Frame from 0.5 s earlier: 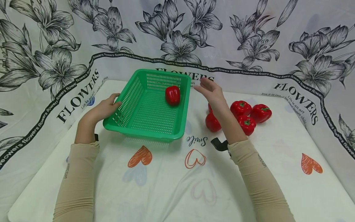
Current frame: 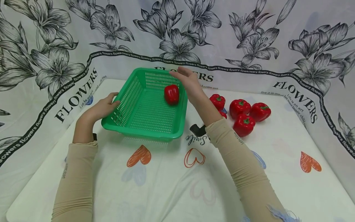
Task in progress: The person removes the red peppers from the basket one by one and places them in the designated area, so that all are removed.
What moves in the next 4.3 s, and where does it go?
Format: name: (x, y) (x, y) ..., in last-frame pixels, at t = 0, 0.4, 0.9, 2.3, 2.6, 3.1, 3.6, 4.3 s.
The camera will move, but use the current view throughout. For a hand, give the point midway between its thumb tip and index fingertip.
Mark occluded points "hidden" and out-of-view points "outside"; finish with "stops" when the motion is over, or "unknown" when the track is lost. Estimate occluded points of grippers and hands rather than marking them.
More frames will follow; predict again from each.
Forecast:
red bell pepper: (171, 94) (171, 94) (171, 94) (166, 96) (165, 94) (161, 87) (159, 80) (184, 84)
right hand: (170, 68) (164, 66) (164, 74) (165, 91) (165, 90) (159, 83) (158, 76) (185, 82)

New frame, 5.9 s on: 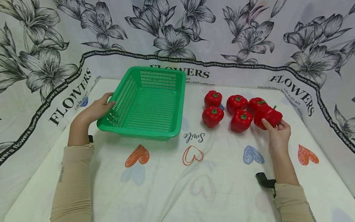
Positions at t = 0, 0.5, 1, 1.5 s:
red bell pepper: (267, 117) (265, 121) (263, 123) (264, 124)

